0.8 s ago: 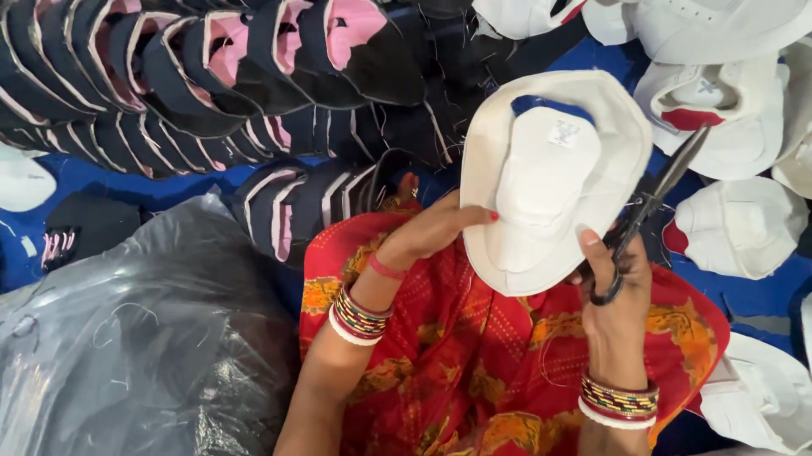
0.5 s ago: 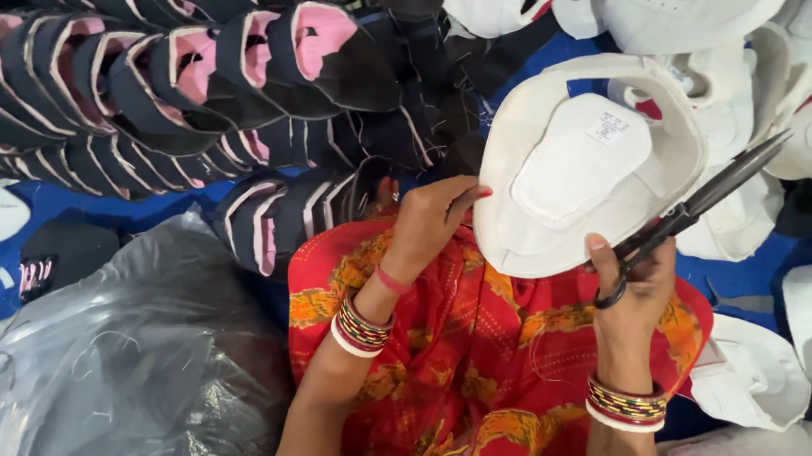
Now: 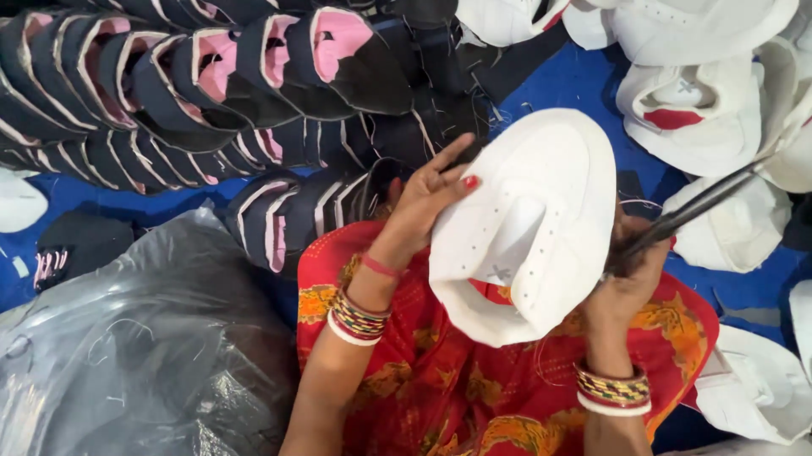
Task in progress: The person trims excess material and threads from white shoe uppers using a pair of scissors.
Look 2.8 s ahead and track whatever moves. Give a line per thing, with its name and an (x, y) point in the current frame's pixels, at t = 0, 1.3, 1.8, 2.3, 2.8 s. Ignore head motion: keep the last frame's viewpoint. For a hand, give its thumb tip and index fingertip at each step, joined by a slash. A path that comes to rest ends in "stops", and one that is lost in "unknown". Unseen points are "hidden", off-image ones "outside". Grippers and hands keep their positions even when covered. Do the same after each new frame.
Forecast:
white shoe upper: (527, 225) (525, 159) (521, 161) (529, 167) (525, 174)
black-handled scissors: (672, 222) (621, 209) (609, 260) (607, 255) (612, 274)
left hand: (474, 188)/(475, 144) (511, 221)/(516, 200) (507, 214)/(513, 195) (512, 220)/(519, 197) (505, 215)/(519, 177)
right hand: (589, 241)/(618, 222) (587, 236)/(631, 213) (648, 280)/(638, 256) (638, 285)/(632, 252) (623, 312)/(642, 270)

